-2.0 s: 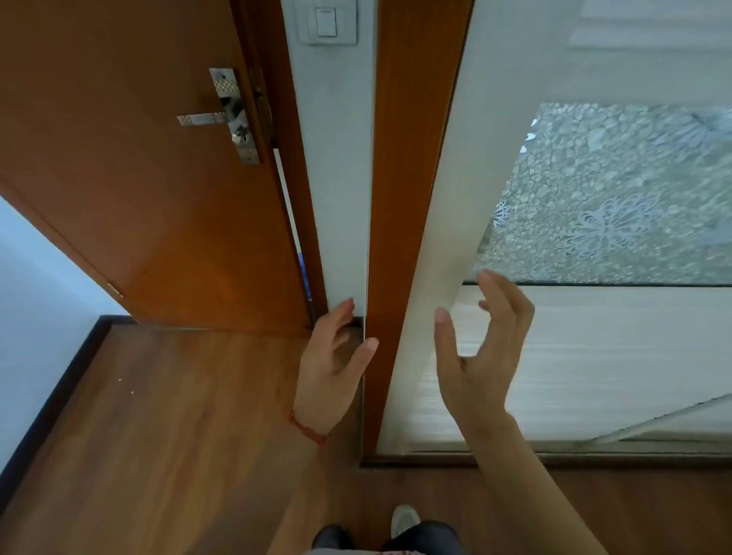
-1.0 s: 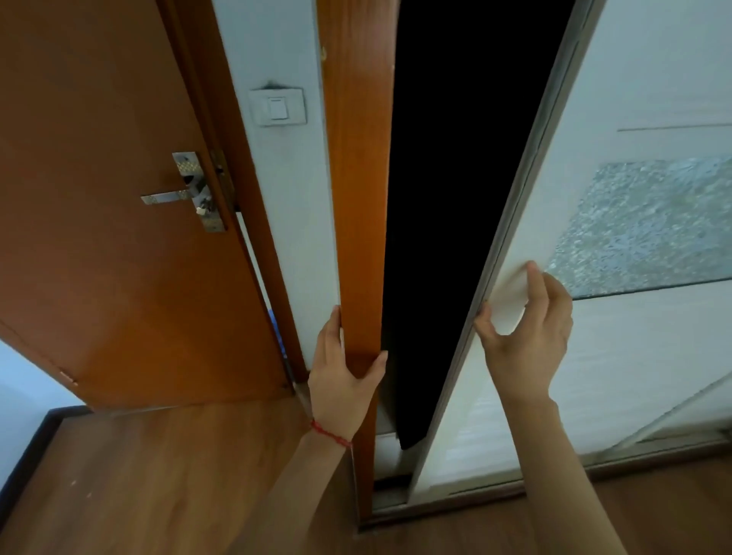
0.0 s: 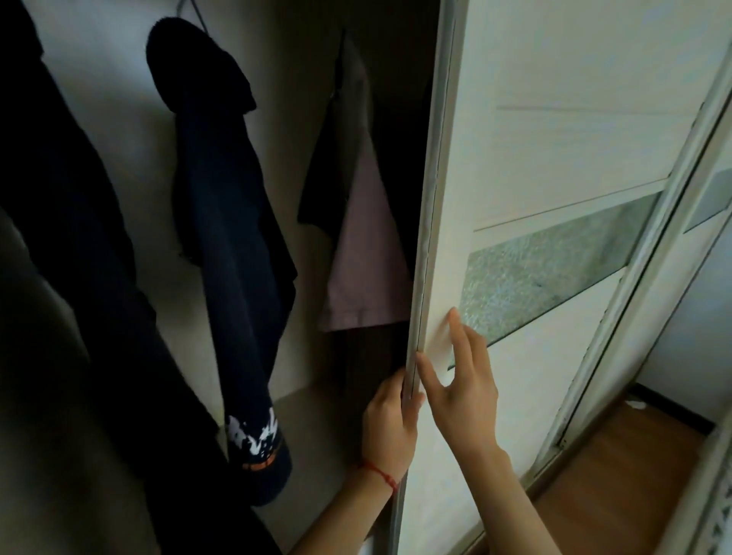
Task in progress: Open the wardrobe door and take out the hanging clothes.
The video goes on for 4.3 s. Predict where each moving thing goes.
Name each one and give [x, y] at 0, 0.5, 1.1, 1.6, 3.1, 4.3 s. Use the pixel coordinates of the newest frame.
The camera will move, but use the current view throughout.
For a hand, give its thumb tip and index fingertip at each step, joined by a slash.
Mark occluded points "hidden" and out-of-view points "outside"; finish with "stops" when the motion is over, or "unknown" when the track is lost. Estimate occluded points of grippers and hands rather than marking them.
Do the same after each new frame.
white sliding wardrobe door: [560, 263] [614, 244] [625, 236] [610, 247] stops
gray T-shirt on blue hanger: [360, 235] [360, 235] [360, 235] [376, 235] [392, 249] outside
black T-shirt on blue hanger: hidden [466, 211] [466, 211] [466, 211] [506, 254] hidden
left hand: [428, 387]/[412, 363] [492, 281]/[480, 265] [399, 52]/[384, 38] [371, 78]/[372, 96] [405, 121]/[395, 147] outside
right hand: [419, 351]/[448, 309] [505, 307]/[531, 274] [529, 302]/[548, 273] [499, 114]/[507, 88] [568, 129]/[571, 169] unknown

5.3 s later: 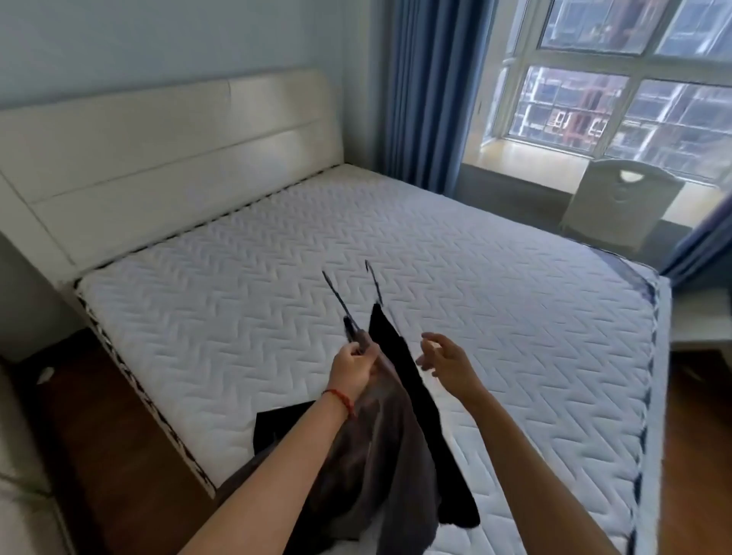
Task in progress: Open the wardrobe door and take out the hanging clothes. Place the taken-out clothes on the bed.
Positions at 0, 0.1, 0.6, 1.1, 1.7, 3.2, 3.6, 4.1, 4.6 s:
gray T-shirt on blue hanger: [360, 463] [360, 480] [288, 471] hidden hidden hidden hidden hidden hidden
left hand: [382, 347]/[374, 357] [363, 361]/[349, 364] outside unknown
right hand: [421, 343]/[416, 345] [414, 355]/[416, 352] [209, 440]/[208, 432] outside unknown

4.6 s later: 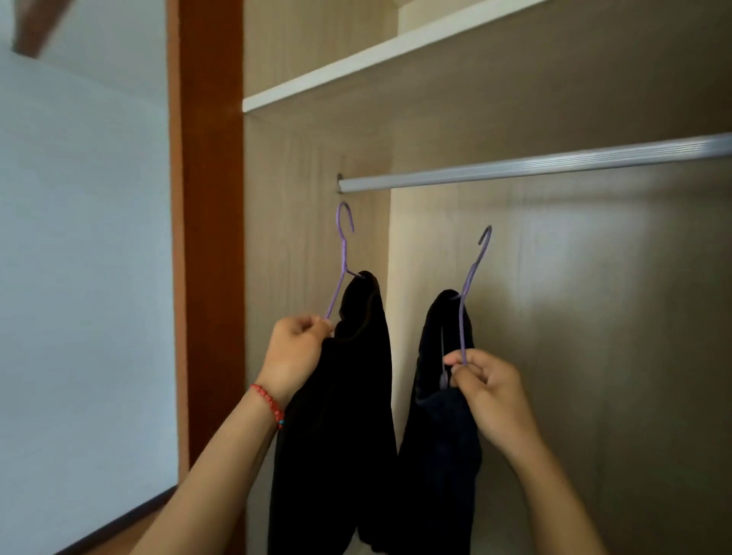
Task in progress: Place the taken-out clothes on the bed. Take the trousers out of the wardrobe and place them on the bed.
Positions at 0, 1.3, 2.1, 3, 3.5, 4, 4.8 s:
navy trousers with white print on purple hanger: [440, 452] outside hidden hidden hidden hidden hidden

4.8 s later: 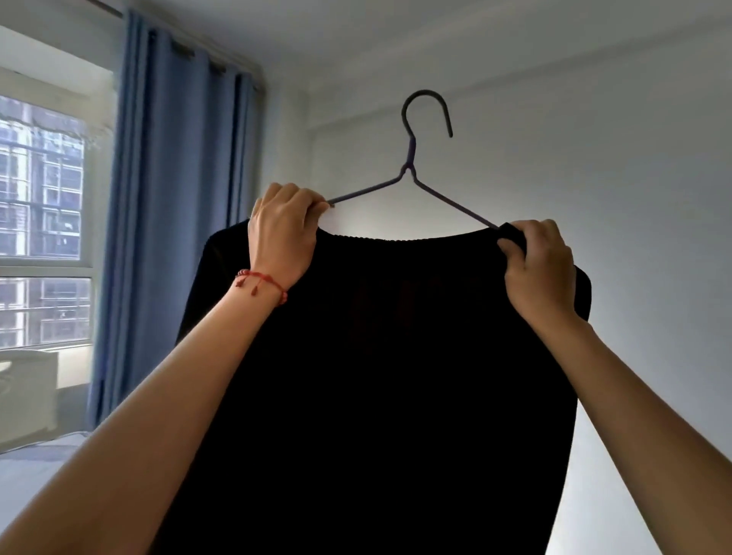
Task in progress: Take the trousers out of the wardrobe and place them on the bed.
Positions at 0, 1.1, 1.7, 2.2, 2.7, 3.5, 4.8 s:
black trousers on purple hanger: [383, 412] [491, 379] [435, 368] [324, 358] [258, 359] [142, 353] outside
left hand: [321, 199]/[318, 205] [416, 355]/[401, 358] [373, 339]/[365, 343] [272, 330]/[267, 332] [218, 327]/[209, 330] [100, 313]/[91, 317] outside
right hand: [505, 236]/[507, 228] [505, 359]/[502, 360] [440, 348]/[436, 345] [337, 328]/[336, 328] [269, 318]/[266, 318] [149, 294]/[147, 293] outside

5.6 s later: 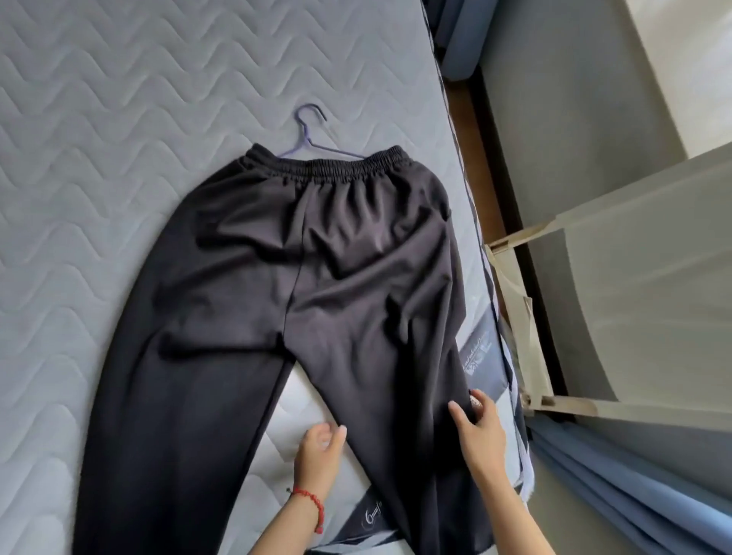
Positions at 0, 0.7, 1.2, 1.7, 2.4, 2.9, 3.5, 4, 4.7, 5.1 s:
black trousers on purple hanger: [292, 332] [301, 340] [305, 339] [308, 340] [308, 355] [302, 355] [313, 333] [328, 335] [349, 325] [352, 308]
left hand: [348, 427]/[341, 430] [379, 440]/[370, 451] [361, 440]/[368, 451] [427, 507]/[425, 504] [435, 542]/[415, 541] [351, 540]/[351, 544] [89, 550]/[85, 528] outside outside outside
right hand: [452, 404]/[465, 390] [442, 417]/[457, 424] [525, 438]/[519, 446] [476, 490]/[488, 511] [495, 529]/[499, 529] [481, 514]/[483, 497] [196, 527]/[210, 524] outside outside outside

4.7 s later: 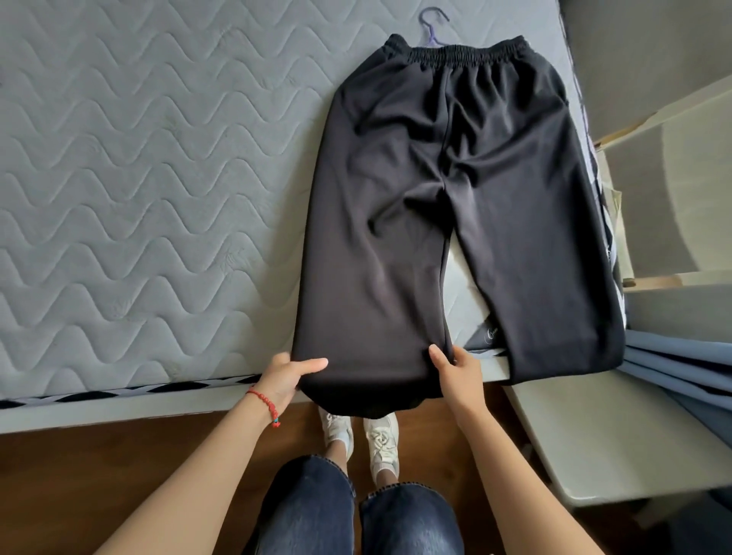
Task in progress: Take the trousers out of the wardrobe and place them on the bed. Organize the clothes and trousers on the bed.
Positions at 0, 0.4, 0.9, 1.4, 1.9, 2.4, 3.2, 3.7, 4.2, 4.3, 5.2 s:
left hand: [330, 361]/[322, 350] [317, 381]/[311, 373] [265, 442]/[267, 436] outside outside outside outside outside outside outside outside
right hand: [432, 347]/[427, 354] [463, 372]/[463, 365] [432, 413]/[427, 407] [237, 445]/[230, 445] outside outside outside outside outside outside outside

